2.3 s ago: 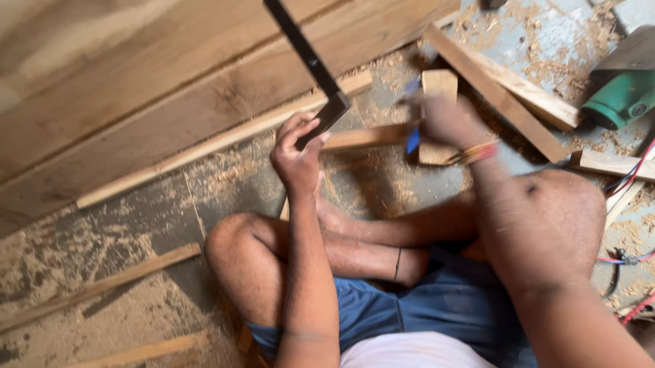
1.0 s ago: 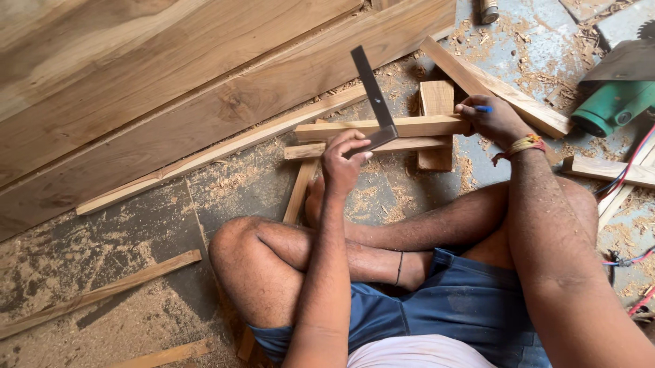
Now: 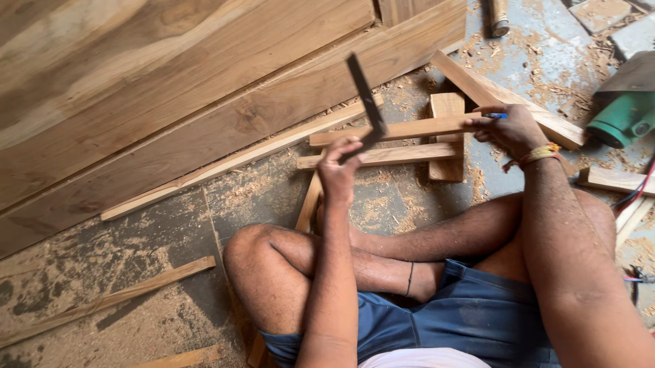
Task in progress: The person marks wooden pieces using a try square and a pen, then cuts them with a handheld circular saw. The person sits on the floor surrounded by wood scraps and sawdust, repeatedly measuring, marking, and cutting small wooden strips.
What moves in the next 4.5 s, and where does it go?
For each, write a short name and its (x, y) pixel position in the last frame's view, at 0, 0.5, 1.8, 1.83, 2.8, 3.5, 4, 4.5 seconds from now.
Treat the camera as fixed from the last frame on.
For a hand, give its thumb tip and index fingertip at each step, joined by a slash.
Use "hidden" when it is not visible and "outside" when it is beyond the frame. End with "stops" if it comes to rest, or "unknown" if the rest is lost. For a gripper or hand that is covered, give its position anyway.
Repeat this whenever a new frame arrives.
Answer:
metal try square: (369, 104) (183, 140) (385, 142) (385, 135) (407, 136) (397, 135) (411, 137) (413, 139)
blue pen: (491, 117) (484, 130) (484, 137) (484, 129) (488, 126) (495, 132) (491, 131) (490, 131)
left hand: (366, 156)/(359, 148) (234, 176)/(207, 152) (379, 189)/(386, 170) (380, 190)/(386, 171) (405, 192)/(410, 171) (412, 181)/(403, 165) (415, 187)/(412, 168) (417, 187)/(415, 167)
right hand: (468, 121)/(473, 119) (470, 138)/(474, 124) (478, 138)/(477, 128) (479, 138)/(478, 128) (485, 136)/(479, 128) (489, 141)/(485, 127) (485, 140)/(481, 127) (484, 143)/(480, 130)

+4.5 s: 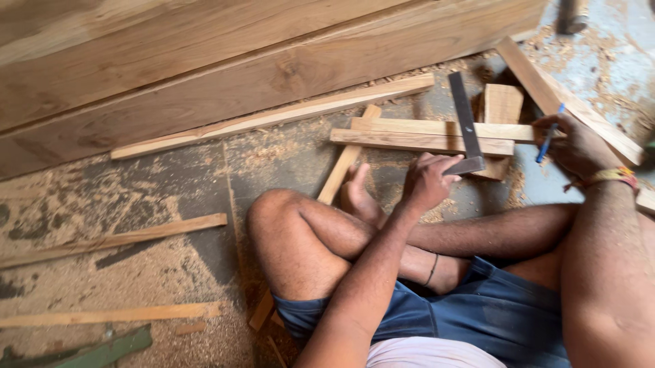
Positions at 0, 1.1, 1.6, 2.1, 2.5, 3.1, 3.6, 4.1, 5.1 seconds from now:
metal try square: (468, 127) (474, 126) (484, 128) (486, 126) (492, 126) (490, 125) (489, 125) (461, 124) (465, 116)
blue pen: (550, 135) (553, 131) (551, 131) (551, 116) (538, 128) (532, 131) (527, 158) (533, 139) (536, 145)
light wooden strip: (447, 128) (448, 126) (441, 131) (434, 133) (430, 136) (428, 135) (431, 135) stops
left hand: (459, 178)/(462, 157) (461, 180)/(465, 159) (459, 176)/(465, 161) (464, 171)/(466, 163) (465, 173)/(469, 164) (464, 173)/(468, 164) (465, 172)/(468, 162) (437, 168)/(442, 157) (444, 167)/(445, 158)
right hand: (540, 146)/(538, 131) (541, 142)/(546, 122) (550, 124)/(547, 114) (531, 118)/(530, 126) (520, 130)/(516, 131) (519, 128)/(513, 124) (513, 154)/(509, 151) (518, 136)/(516, 134) (529, 129)/(532, 122)

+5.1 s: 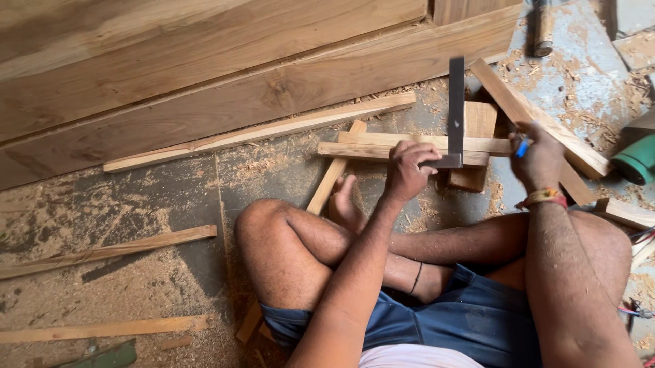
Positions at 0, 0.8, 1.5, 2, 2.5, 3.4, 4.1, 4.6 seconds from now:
metal try square: (455, 121) (462, 140) (457, 146) (457, 146) (457, 142) (442, 113) (441, 130) (458, 128)
blue pen: (522, 147) (512, 149) (512, 151) (514, 150) (515, 146) (550, 147) (495, 155) (492, 153)
light wooden strip: (426, 143) (425, 142) (423, 142) (425, 140) (425, 138) (428, 142) (411, 153) (409, 152)
left hand: (437, 168)/(438, 160) (437, 182)/(440, 178) (436, 188)/(436, 184) (437, 188)/(437, 184) (434, 183)/(436, 182) (424, 160)/(423, 158) (424, 172)/(425, 168) (434, 165)/(439, 164)
right hand: (515, 132)/(517, 126) (499, 144)/(506, 142) (501, 146)/(506, 142) (503, 143)/(507, 139) (501, 141)/(506, 137) (536, 139)/(539, 133) (478, 165)/(483, 145) (474, 162)/(481, 146)

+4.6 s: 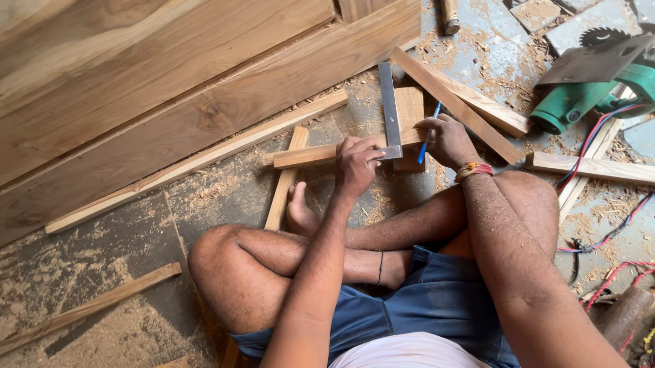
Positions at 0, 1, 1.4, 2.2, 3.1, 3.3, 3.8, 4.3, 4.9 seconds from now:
metal try square: (391, 117) (397, 115) (397, 114) (400, 118) (406, 114) (407, 114) (409, 116) stops
blue pen: (429, 133) (440, 127) (437, 126) (437, 132) (456, 125) (438, 129) (441, 122) (440, 130) (433, 129)
left hand: (378, 156)/(381, 155) (389, 164)/(390, 154) (388, 164)/(390, 154) (390, 167)/(393, 156) (395, 160)/(396, 154) stops
right hand: (414, 145)/(417, 128) (424, 138)/(421, 135) (422, 139)/(419, 135) (418, 134)/(415, 131) (435, 123)/(431, 121) (419, 131)/(419, 124) (422, 125)/(425, 120) (424, 130)/(427, 123) (432, 118)/(432, 114)

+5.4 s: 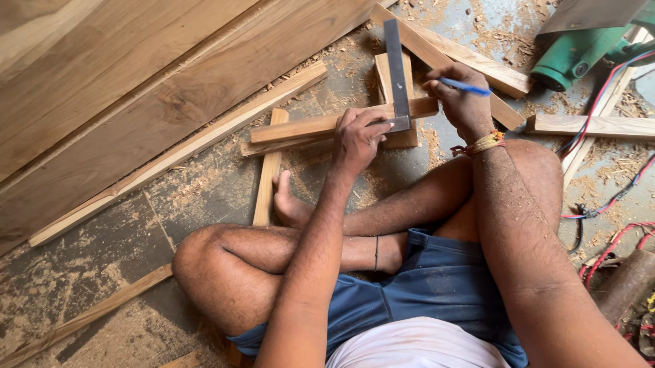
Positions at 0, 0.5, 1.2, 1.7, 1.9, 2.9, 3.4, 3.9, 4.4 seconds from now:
metal try square: (397, 83) (399, 80) (401, 81) (399, 79) (389, 83) (380, 81) (380, 85) (386, 82) (388, 84)
blue pen: (460, 86) (448, 81) (442, 87) (440, 83) (451, 90) (456, 87) (438, 102) (446, 73) (434, 87)
left hand: (387, 134)/(390, 129) (390, 132)/(393, 129) (390, 133)/(394, 127) (388, 133)/(392, 127) (381, 133)/(384, 127) (373, 132)/(377, 129) (373, 132)/(376, 132) (379, 133)/(381, 132) (379, 134)/(384, 130)
right hand: (431, 80)/(427, 77) (423, 101)/(422, 99) (424, 105)/(422, 104) (417, 90)/(416, 86) (423, 99)/(423, 95) (429, 94)/(435, 85) (434, 94)/(430, 92) (434, 77)/(427, 75) (415, 101)/(413, 101)

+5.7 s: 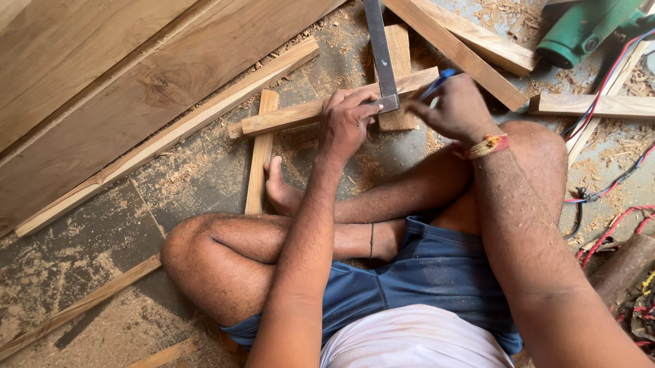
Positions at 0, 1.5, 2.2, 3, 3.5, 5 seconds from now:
metal try square: (383, 60) (403, 52) (341, 51) (307, 84) (294, 68) (304, 88)
blue pen: (432, 88) (440, 53) (463, 63) (375, 121) (371, 103) (383, 99)
light wooden strip: (341, 104) (346, 99) (344, 95) (331, 111) (342, 105) (365, 92)
left hand: (376, 114)/(380, 109) (389, 109)/(397, 101) (361, 105)/(344, 89) (340, 124)/(329, 116) (332, 125)/(318, 114) (351, 104)/(358, 97)
right hand: (413, 98)/(419, 99) (425, 62)/(422, 69) (435, 71)/(436, 67) (358, 142)/(351, 116) (370, 104)/(353, 97) (368, 97)/(377, 94)

